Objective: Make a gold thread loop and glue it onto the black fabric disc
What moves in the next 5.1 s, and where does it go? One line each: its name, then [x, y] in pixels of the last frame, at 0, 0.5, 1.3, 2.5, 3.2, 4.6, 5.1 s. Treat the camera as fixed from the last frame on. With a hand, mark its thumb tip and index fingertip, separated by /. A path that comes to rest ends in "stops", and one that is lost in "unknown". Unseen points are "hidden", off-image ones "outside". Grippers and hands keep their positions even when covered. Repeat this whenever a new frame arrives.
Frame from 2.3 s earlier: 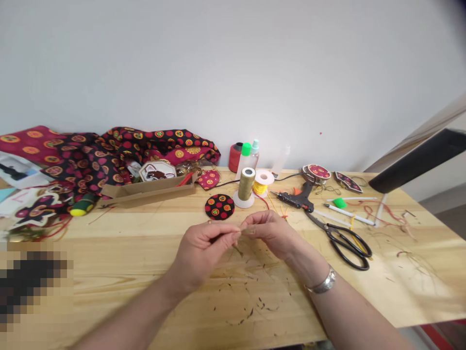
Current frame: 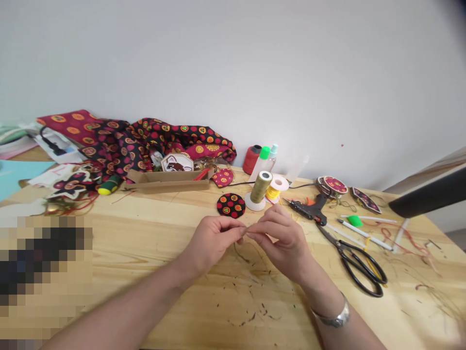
length of gold thread: [242, 236] [242, 235] [243, 235] [242, 229] [243, 226] [249, 232] [250, 235]
left hand: [247, 230]/[251, 236] [246, 226]/[249, 229] [250, 226]/[250, 232] [247, 222]/[245, 229] [245, 221]/[245, 225] [246, 233]/[251, 236] [250, 239]/[256, 244]
right hand: [253, 232]/[246, 235] [251, 235]/[244, 238] [249, 234]/[245, 239] [260, 213]/[255, 209] [261, 216]/[249, 214] [255, 224]/[253, 230] [255, 225]/[252, 234]

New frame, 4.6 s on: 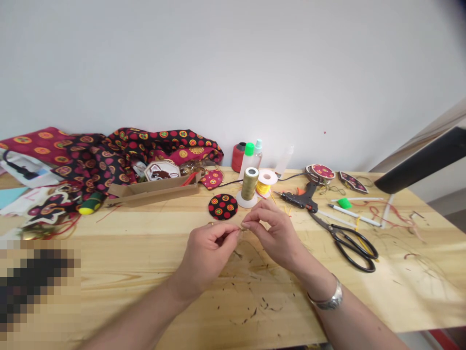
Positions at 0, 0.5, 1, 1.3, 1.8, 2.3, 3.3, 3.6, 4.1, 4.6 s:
left hand: [238, 232]/[244, 234] [243, 238]/[249, 242] [242, 232]/[248, 233] [239, 233]/[240, 243] [241, 233]/[243, 241] [239, 234]/[244, 239] [242, 237]/[249, 240] [239, 241]/[249, 243] [239, 240]/[250, 241] [244, 239]/[249, 246]
right hand: [246, 222]/[244, 228] [246, 223]/[244, 233] [245, 223]/[243, 230] [246, 222]/[245, 229] [246, 223]/[244, 230] [244, 224]/[244, 231] [244, 227]/[248, 232] [247, 228]/[251, 235] stops

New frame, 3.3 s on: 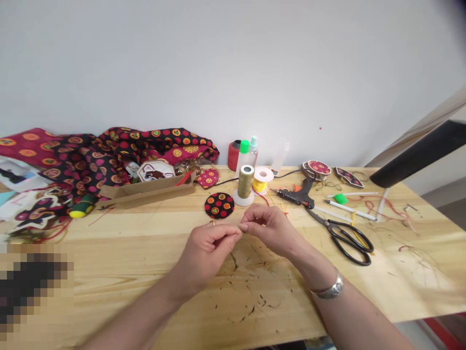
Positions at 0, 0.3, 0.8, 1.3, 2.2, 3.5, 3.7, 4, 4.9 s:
length of gold thread: [240, 231] [242, 232] [243, 230] [245, 230] [238, 226] [226, 229] [229, 231] [228, 239] [232, 239]
left hand: [238, 236]/[245, 238] [235, 240]/[245, 242] [235, 239]/[246, 239] [240, 238]/[245, 244] [236, 231]/[239, 235] [230, 222]/[229, 222] [234, 226]/[233, 225] [236, 233]/[240, 230] [240, 236]/[245, 231]
right hand: [240, 225]/[244, 230] [243, 226]/[247, 233] [244, 226]/[250, 231] [240, 227]/[248, 234] [260, 197]/[246, 207] [241, 227]/[229, 230] [242, 229]/[228, 236] [236, 230]/[231, 237] [232, 239]/[232, 234]

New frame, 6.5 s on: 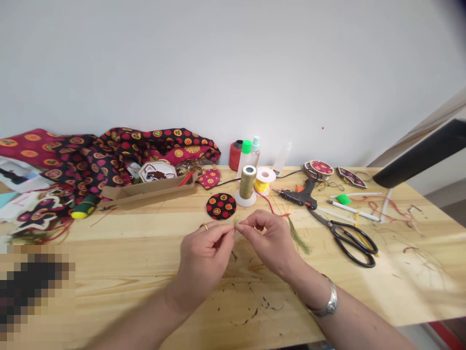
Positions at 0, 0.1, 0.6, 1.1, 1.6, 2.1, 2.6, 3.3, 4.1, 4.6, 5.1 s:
right hand: [240, 225]/[242, 232] [241, 225]/[242, 232] [246, 226]/[243, 234] [245, 233]/[243, 237] [246, 235]/[243, 239] [248, 239]/[243, 243] [250, 243]/[245, 243] [254, 242]/[247, 245] [246, 233]/[254, 246] [245, 228]/[245, 240] [244, 229]/[252, 245]

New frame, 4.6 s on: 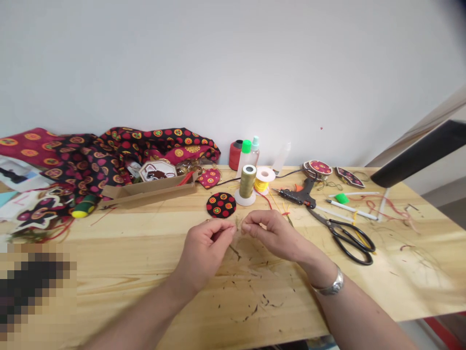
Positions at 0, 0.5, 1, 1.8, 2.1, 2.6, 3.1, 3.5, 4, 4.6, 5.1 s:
left hand: [233, 229]/[239, 234] [231, 230]/[237, 234] [231, 233]/[235, 234] [233, 234]/[237, 235] [232, 234]/[237, 236] [233, 231]/[239, 233] [235, 233]/[242, 234] [236, 235]/[244, 238] [234, 234]/[240, 241] [230, 228]/[234, 235] [229, 224]/[226, 241]
right hand: [245, 226]/[245, 238] [244, 227]/[251, 243] [253, 238]/[247, 242] [252, 241]/[249, 244] [252, 239]/[249, 243] [247, 230]/[250, 243] [246, 232]/[253, 244] [246, 232]/[253, 245] [245, 234]/[252, 246] [242, 233]/[252, 245] [244, 235]/[252, 249]

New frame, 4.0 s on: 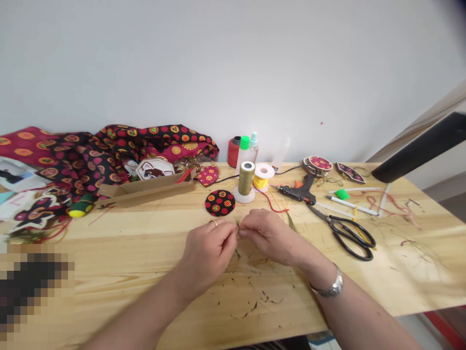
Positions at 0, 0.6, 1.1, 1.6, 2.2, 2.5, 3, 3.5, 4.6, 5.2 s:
length of gold thread: [239, 228] [235, 231] [233, 232] [232, 233] [232, 231] [232, 232] [231, 232] [231, 231] [228, 234] [234, 232]
left hand: [233, 232]/[238, 238] [228, 225]/[232, 233] [227, 222]/[225, 238] [226, 220]/[224, 236] [229, 221]/[230, 232] [230, 222]/[230, 234] [228, 220]/[228, 234] [229, 221]/[227, 237] [228, 221]/[232, 228] [235, 219]/[236, 229]
right hand: [244, 231]/[251, 243] [241, 230]/[250, 242] [243, 233]/[251, 247] [244, 233]/[251, 247] [240, 219]/[233, 224] [235, 233]/[236, 235] [240, 238]/[240, 219] [243, 229]/[235, 230] [240, 232]/[234, 239] [241, 231]/[235, 238]

